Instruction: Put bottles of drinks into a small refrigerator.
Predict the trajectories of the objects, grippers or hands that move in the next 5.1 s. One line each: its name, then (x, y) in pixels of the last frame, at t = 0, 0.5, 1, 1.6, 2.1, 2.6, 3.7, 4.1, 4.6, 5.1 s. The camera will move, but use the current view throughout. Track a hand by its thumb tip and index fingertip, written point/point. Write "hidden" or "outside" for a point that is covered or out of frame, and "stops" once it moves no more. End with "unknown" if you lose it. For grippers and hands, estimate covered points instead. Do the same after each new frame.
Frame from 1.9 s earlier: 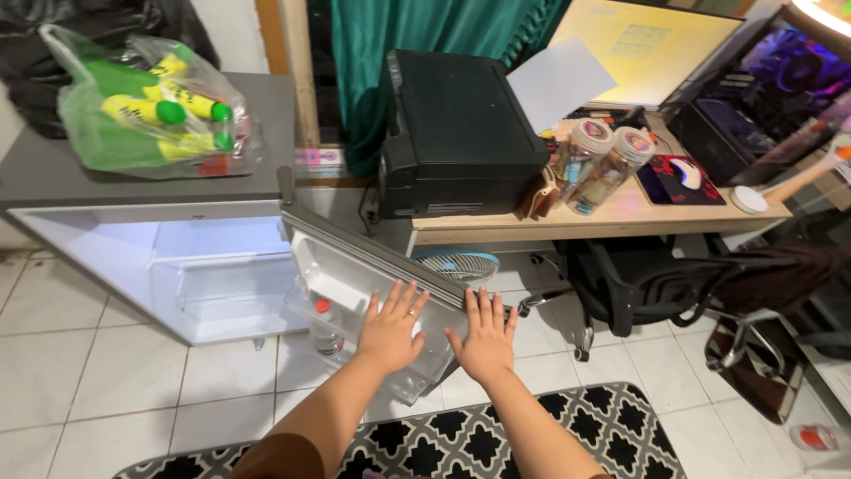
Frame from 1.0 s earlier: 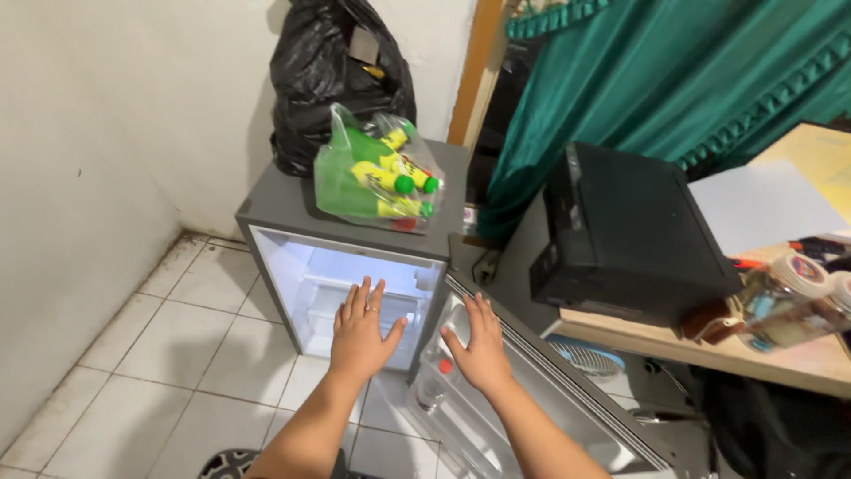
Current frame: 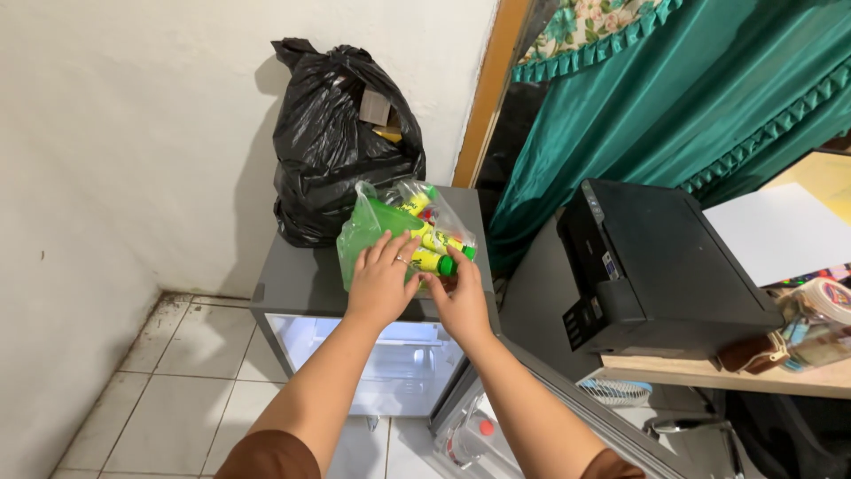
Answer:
green drink bottle with yellow label: (402, 254) (411, 253) (427, 247) (439, 245) (448, 280) (419, 296) (408, 294) (411, 292) stops
left hand: (418, 277)/(416, 237) (413, 273)/(420, 239) (429, 280)/(418, 230) (447, 272)/(431, 222) (463, 315)/(436, 277) (385, 296)/(430, 297) (390, 304)/(397, 292) (406, 310)/(390, 294) (414, 312)/(402, 300) (409, 309)/(397, 297)
right hand: (426, 277)/(451, 247) (430, 266)/(440, 251) (459, 258)/(467, 241) (477, 248)/(493, 221) (462, 287)/(447, 265) (430, 312)/(428, 272) (428, 310)/(422, 287) (415, 324)/(418, 291) (417, 329)/(409, 302) (426, 324)/(421, 302)

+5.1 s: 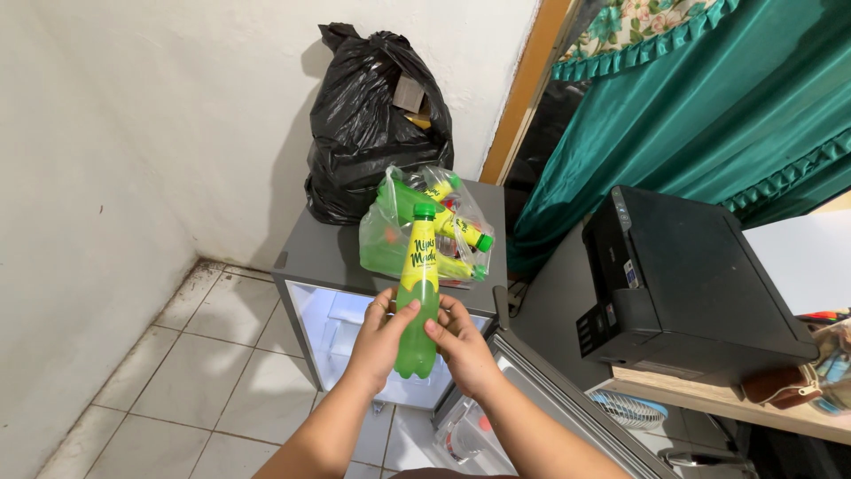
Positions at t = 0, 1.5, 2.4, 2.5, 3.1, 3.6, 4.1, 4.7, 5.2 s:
right hand: (428, 322)/(428, 299) (430, 321)/(437, 294) (423, 323)/(438, 296) (421, 324)/(438, 297) (418, 325)/(440, 298) (422, 324)/(439, 299) (430, 318)/(438, 297) (436, 310)/(436, 298) (440, 309)/(437, 299)

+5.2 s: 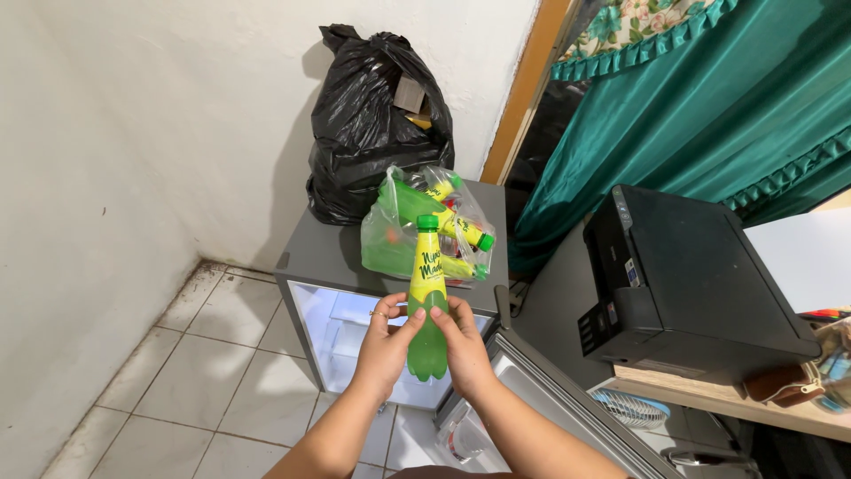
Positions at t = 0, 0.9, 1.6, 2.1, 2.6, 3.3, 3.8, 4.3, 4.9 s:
green drink bottle with yellow label: (427, 301) (428, 301) (412, 300) (405, 300) (412, 298) (418, 293) (422, 295) (427, 295) (437, 297)
left hand: (421, 313)/(409, 298) (412, 310)/(410, 296) (383, 301)/(415, 305) (380, 298)/(419, 306) (382, 296)/(424, 304) (400, 306)/(402, 289) (416, 320)/(400, 287) (433, 338)/(405, 287) (422, 324)/(418, 301)
right hand: (438, 310)/(435, 300) (430, 315)/(440, 299) (432, 321)/(436, 306) (431, 321)/(431, 308) (434, 316)/(433, 299) (438, 311)/(430, 295) (447, 307)/(432, 294) (455, 302)/(420, 306) (457, 302)/(422, 307)

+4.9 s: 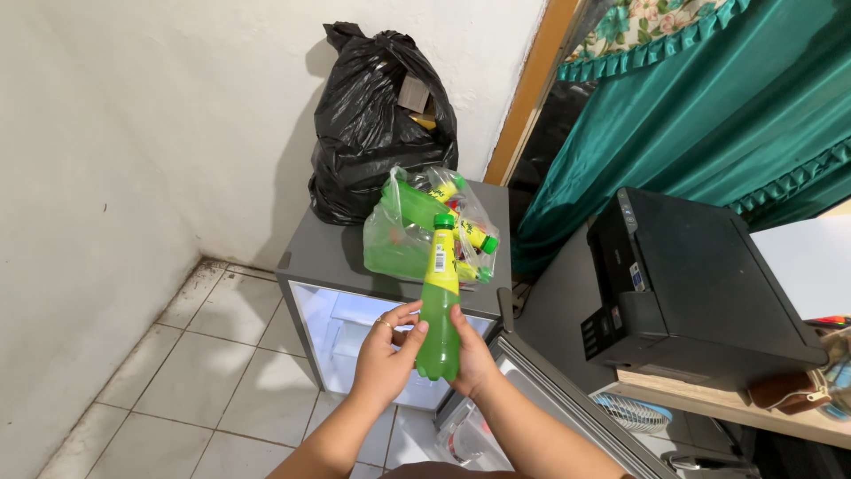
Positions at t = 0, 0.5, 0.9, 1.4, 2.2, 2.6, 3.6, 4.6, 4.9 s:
green drink bottle with yellow label: (440, 299) (438, 299) (429, 294) (421, 296) (424, 298) stops
right hand: (460, 305)/(425, 309) (449, 308)/(428, 305) (447, 312)/(434, 296) (433, 320)/(433, 300) stops

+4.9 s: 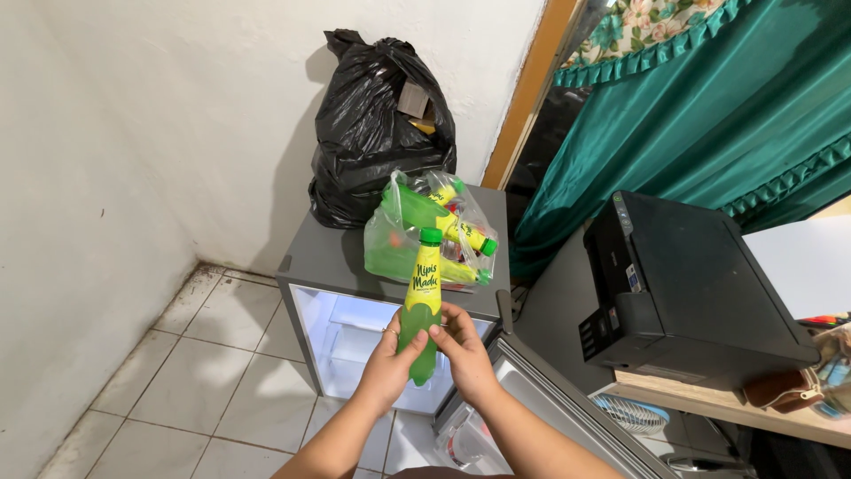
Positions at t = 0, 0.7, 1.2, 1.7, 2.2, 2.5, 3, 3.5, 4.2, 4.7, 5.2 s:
left hand: (422, 333)/(415, 306) (403, 321)/(416, 312) (389, 316)/(429, 319) (396, 320)/(418, 314) (405, 327)/(407, 308) (417, 330)/(410, 306) (419, 329)/(411, 306) (415, 328)/(412, 304) (413, 331)/(411, 303) (411, 326)/(410, 303) (406, 321)/(410, 303)

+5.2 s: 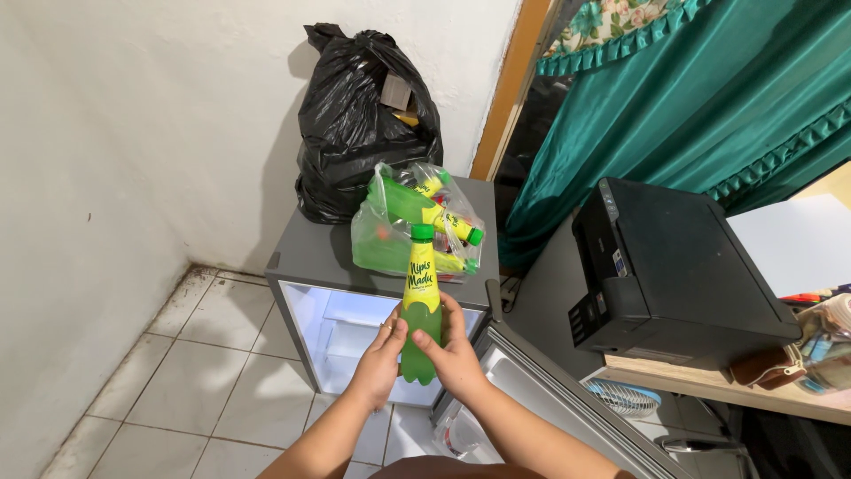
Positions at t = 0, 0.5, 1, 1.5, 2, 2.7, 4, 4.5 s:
green drink bottle with yellow label: (420, 306) (419, 309) (404, 309) (400, 313) (409, 308) (423, 319) (447, 457) outside
left hand: (399, 320)/(404, 302) (393, 319)/(406, 306) (380, 311)/(423, 320) (388, 318)/(422, 314) (387, 321)/(404, 307) (416, 335)/(404, 319) (410, 427)/(439, 393) outside/(374, 455)
right hand: (415, 334)/(435, 293) (418, 335)/(435, 295) (425, 335)/(426, 300) (425, 334)/(423, 309) (403, 343)/(420, 299) (429, 339)/(419, 316) (487, 453)/outside outside

